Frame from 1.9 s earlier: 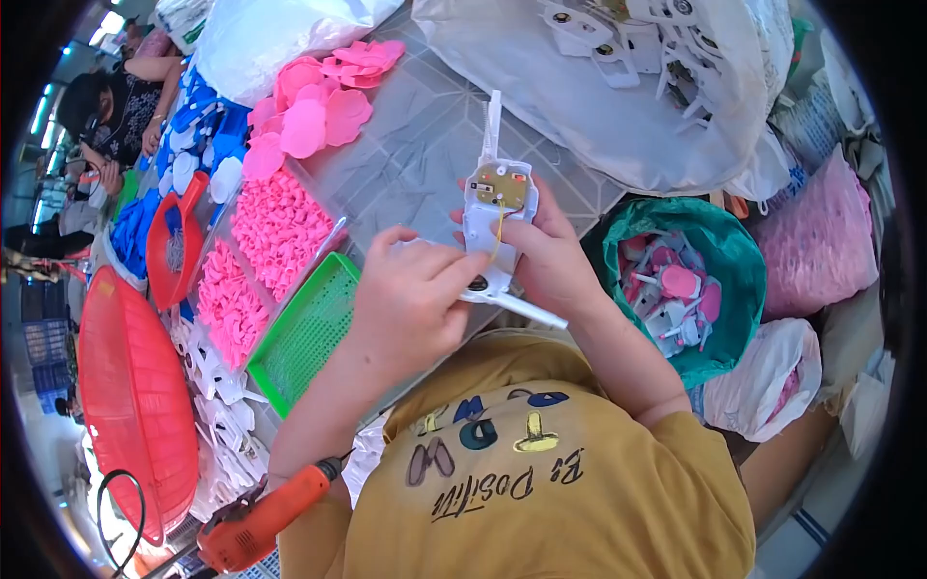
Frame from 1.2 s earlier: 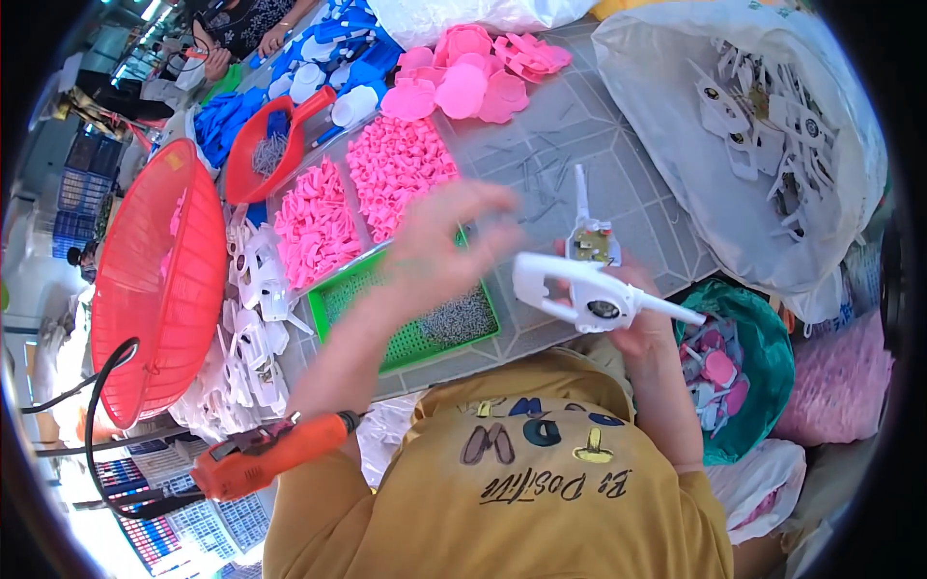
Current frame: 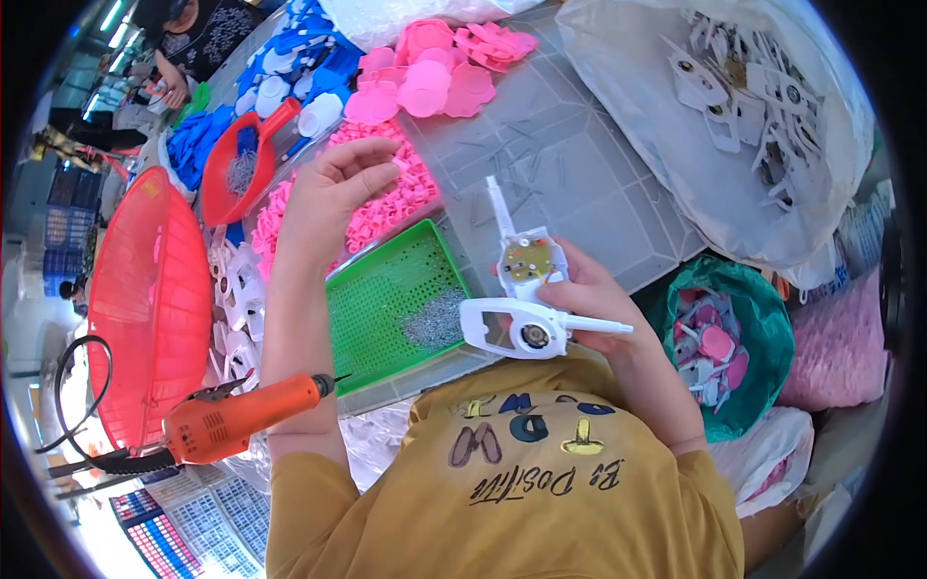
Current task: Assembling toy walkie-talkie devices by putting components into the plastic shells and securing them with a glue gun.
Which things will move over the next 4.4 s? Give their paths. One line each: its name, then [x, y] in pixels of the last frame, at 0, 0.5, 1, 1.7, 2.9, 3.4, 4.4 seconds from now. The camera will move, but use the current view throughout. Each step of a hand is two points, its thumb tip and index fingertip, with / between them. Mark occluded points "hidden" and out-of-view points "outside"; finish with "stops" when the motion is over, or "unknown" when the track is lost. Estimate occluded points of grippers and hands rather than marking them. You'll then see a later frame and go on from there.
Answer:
white walkie-talkie front shell with speaker: [519, 330] [496, 319] [497, 320] [498, 318] [500, 324] [510, 321] [499, 296]
small pink knob: [397, 159] [521, 241] [525, 241] [529, 237] [535, 239] [550, 227] [555, 207]
left hand: [388, 173]/[392, 156] [513, 225]/[513, 220] [516, 226]/[516, 220] [520, 223]/[519, 216] [519, 225]/[515, 193] [307, 237]/[303, 234] [486, 234]/[491, 205]
right hand: [540, 294]/[517, 242] [520, 289]/[508, 237] [524, 294]/[509, 241] [525, 295]/[512, 240] [533, 296]/[517, 236] [545, 297]/[529, 235] [543, 273]/[523, 224]

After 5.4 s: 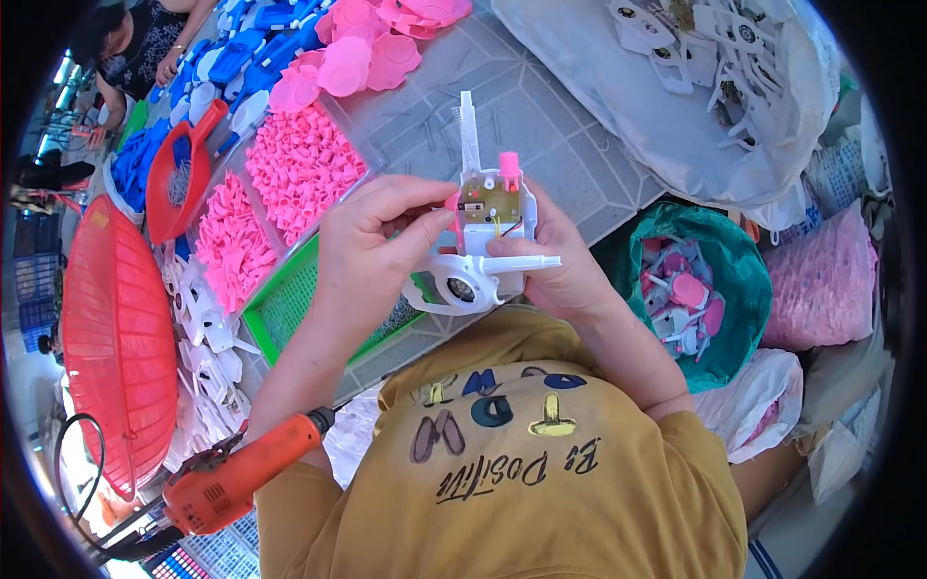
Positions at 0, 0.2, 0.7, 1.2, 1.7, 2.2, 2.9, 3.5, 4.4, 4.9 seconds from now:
white walkie-talkie back shell with circuit board: [494, 220] [495, 221] [498, 225] [501, 231] [499, 233] [498, 228] [495, 234] [487, 234] [517, 209] [495, 211]
white walkie-talkie front shell with speaker: [452, 285] [451, 286] [450, 285] [454, 289] [456, 290] [456, 283] [454, 291] [450, 296] [456, 234] [454, 231]
small pink knob: [510, 165] [510, 170] [508, 177] [502, 181] [500, 183] [503, 176] [490, 184] [477, 186] [528, 156] [485, 164]
pink oblong side button: [453, 213] [455, 213] [455, 219] hidden hidden hidden hidden hidden [488, 187] hidden
left hand: [441, 217]/[448, 194] [446, 216]/[450, 196] [451, 212]/[446, 185] [458, 216]/[458, 198] [458, 212]/[453, 204] [456, 213]/[454, 200] [458, 208]/[455, 202] [454, 210]/[448, 201] [471, 280]/[440, 201] [457, 254]/[446, 204]
right hand: [486, 245]/[478, 177] [486, 248]/[481, 174] [483, 251]/[477, 180] [483, 253]/[480, 184] [484, 256]/[479, 188] [483, 239]/[478, 192] [478, 253]/[480, 199] [472, 256]/[474, 207] [507, 214]/[504, 170] [483, 218]/[494, 181]

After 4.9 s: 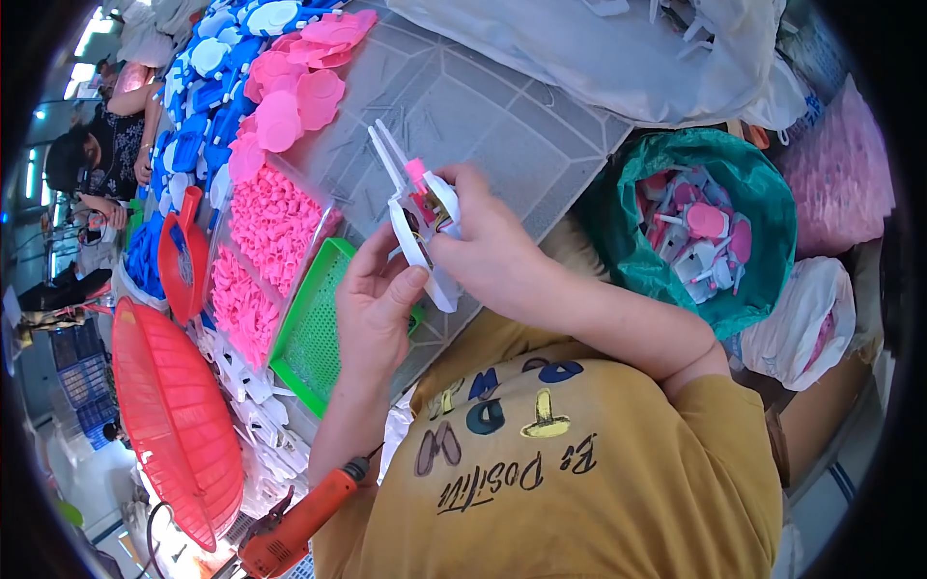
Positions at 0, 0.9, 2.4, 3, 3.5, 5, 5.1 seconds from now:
white walkie-talkie back shell with circuit board: [442, 214] [430, 212] [448, 192] [427, 214] [428, 218] [453, 225] [453, 226]
white walkie-talkie front shell with speaker: [410, 246] [409, 248] [448, 227] [465, 220] [458, 237] [461, 252] [460, 253]
small pink knob: [416, 172] [403, 181] [474, 188] [510, 152] [508, 176] [517, 237] [517, 239]
pink oblong side button: hidden hidden [413, 206] [431, 181] [431, 219] hidden hidden
left hand: [414, 269]/[399, 221] [416, 274]/[405, 226] [470, 265]/[422, 222] [456, 276]/[408, 232] [441, 279]/[396, 235] [448, 271]/[429, 239] [448, 271]/[427, 239]
right hand: [427, 227]/[435, 183] [429, 235]/[432, 184] [440, 217]/[431, 189] [500, 165]/[449, 146] [503, 210]/[445, 178] [464, 271]/[453, 219] [462, 272]/[452, 220]

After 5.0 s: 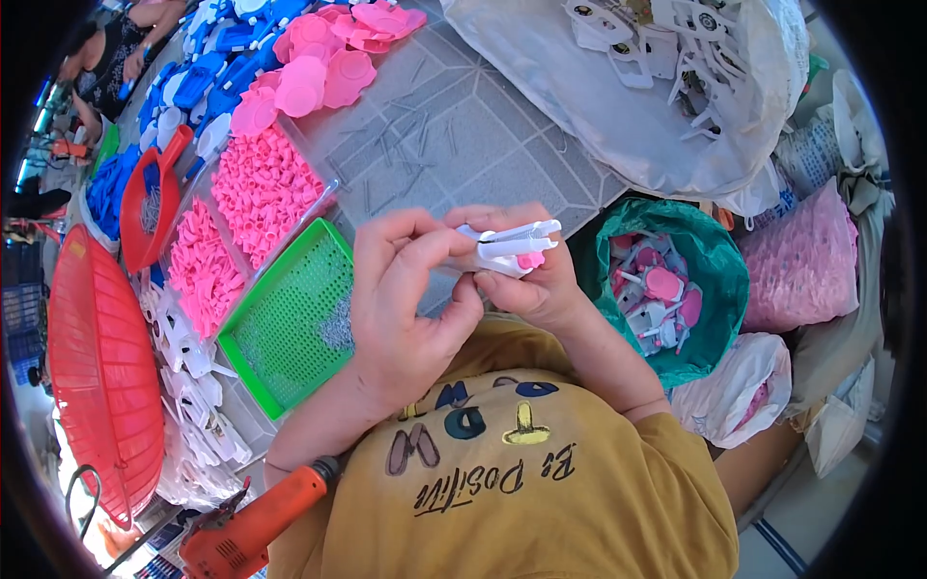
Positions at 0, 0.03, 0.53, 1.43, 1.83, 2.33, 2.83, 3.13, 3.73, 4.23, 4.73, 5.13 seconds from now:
white walkie-talkie back shell with circuit board: [475, 234] [475, 235] [473, 242] [464, 244] [488, 255] [487, 263] [480, 246] [495, 232] stops
white walkie-talkie front shell with speaker: [477, 261] [475, 261] [466, 263] [486, 272] [500, 277] [502, 278] [497, 266] [500, 258] [496, 262] [496, 254] [489, 256] [486, 253]
small pink knob: [530, 259] [528, 261] [517, 255] [545, 228] [563, 258] [562, 253] [546, 224] [548, 222] [545, 249] [543, 257] [538, 252] [538, 250]
pink oblong side button: hidden hidden hidden [472, 247] [481, 270] [481, 276] [478, 259] [485, 238] [471, 230] stops
left hand: [456, 277]/[459, 240] [455, 277]/[456, 240] [463, 275]/[448, 243] [480, 270]/[458, 230] [487, 291]/[473, 255] [491, 295]/[471, 257] [492, 282]/[466, 241] [476, 272]/[477, 232] [472, 269]/[466, 235] [468, 265]/[465, 237] [467, 261]/[459, 236] [473, 261]/[460, 231]
right hand: [471, 280]/[477, 229] [468, 280]/[474, 229] [461, 280]/[459, 232] [513, 249]/[491, 210] [508, 298]/[499, 243] [505, 299]/[498, 254] [511, 272]/[487, 227] [507, 269]/[488, 216] [528, 274]/[489, 221] [518, 292]/[490, 219] [502, 279]/[479, 220] [499, 278]/[487, 217]

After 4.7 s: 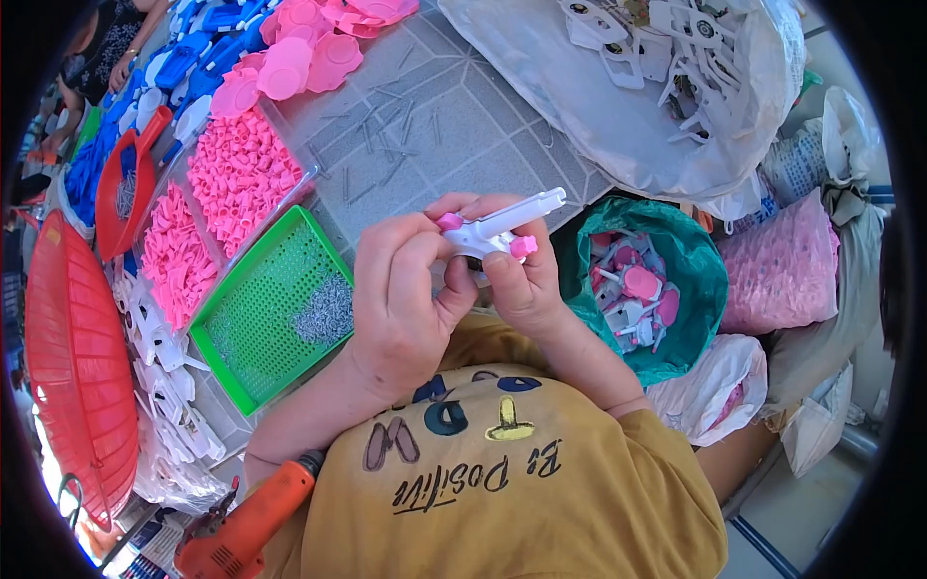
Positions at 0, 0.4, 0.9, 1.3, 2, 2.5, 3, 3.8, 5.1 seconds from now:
white walkie-talkie back shell with circuit board: [471, 224] [472, 221] [480, 230] [484, 230] [490, 231] [495, 237] [496, 239] stops
white walkie-talkie front shell with speaker: [472, 249] [469, 246] [471, 253] [481, 256] [487, 257] [492, 260] stops
small pink knob: [523, 246] [523, 244] [535, 253] [540, 263] [540, 265] [544, 271] [549, 262] [554, 235] [551, 240]
pink oblong side button: [449, 221] [454, 217] [465, 227] [461, 231] [465, 232] [477, 238] [476, 244] [481, 260] [486, 257]
left hand: [448, 254]/[442, 227] [454, 254]/[443, 222] [467, 261]/[452, 225] [460, 268]/[458, 239] [474, 271]/[467, 239] [465, 270]/[469, 241] [465, 280]/[476, 251] [486, 278]/[471, 251] [477, 280]/[475, 256]
right hand: [485, 273]/[462, 211] [482, 272]/[471, 209] [489, 263]/[476, 220] [486, 281]/[495, 221] [493, 286]/[494, 220] [492, 287]/[500, 224] [503, 278]/[494, 225] [499, 272]/[495, 224] [498, 273]/[496, 235]

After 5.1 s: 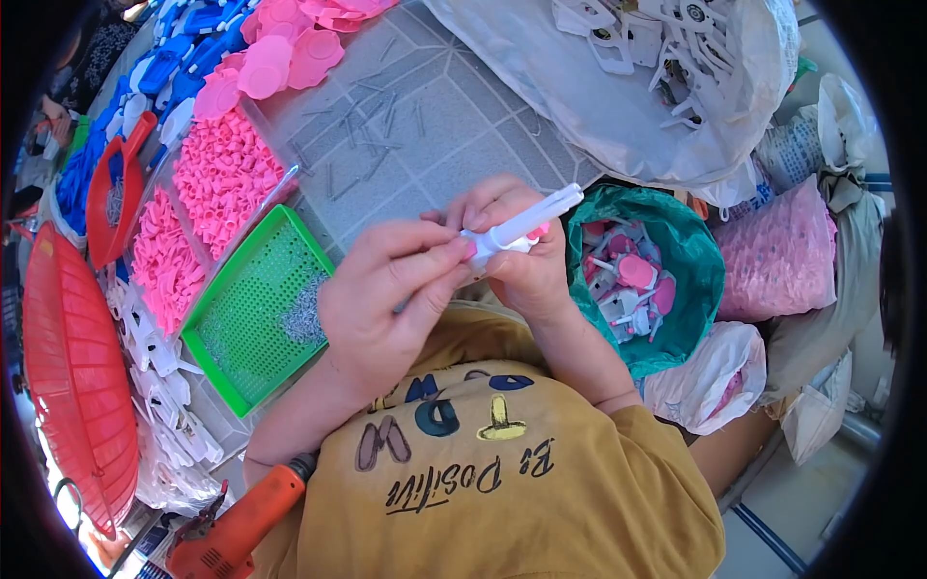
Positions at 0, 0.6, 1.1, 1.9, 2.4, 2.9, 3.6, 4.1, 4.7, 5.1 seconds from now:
white walkie-talkie back shell with circuit board: [475, 237] [456, 259] [450, 222] [471, 238] [462, 235] [461, 245] [450, 223] stops
white walkie-talkie front shell with speaker: [482, 255] [478, 275] [462, 261] [469, 266] [467, 264] [472, 269] [462, 251] [461, 254] [465, 254] [465, 248]
small pink knob: [537, 232] [525, 221] [516, 212] [521, 237] [522, 232] [528, 252] [507, 212] [505, 213] [509, 220] [507, 203]
pink oblong side button: [469, 250] [465, 275] [451, 231] [453, 246] [453, 249] [458, 261] [449, 234] [447, 235] [454, 239] [445, 238]
left hand: [461, 275]/[458, 250] [456, 283]/[462, 232] [444, 250]/[436, 215] [440, 258]/[434, 237] [438, 263]/[436, 243] [444, 275]/[441, 258] [437, 249]/[434, 234] [436, 250]/[431, 235] [442, 254]/[437, 238] [458, 255]/[443, 224]
right hand: [482, 267]/[479, 228] [477, 303]/[472, 255] [497, 230]/[465, 208] [500, 251]/[468, 221] [498, 245]/[475, 218] [480, 273]/[479, 248] [468, 217]/[472, 199] [468, 220]/[474, 205] [472, 228]/[481, 210] [479, 203]/[477, 190]

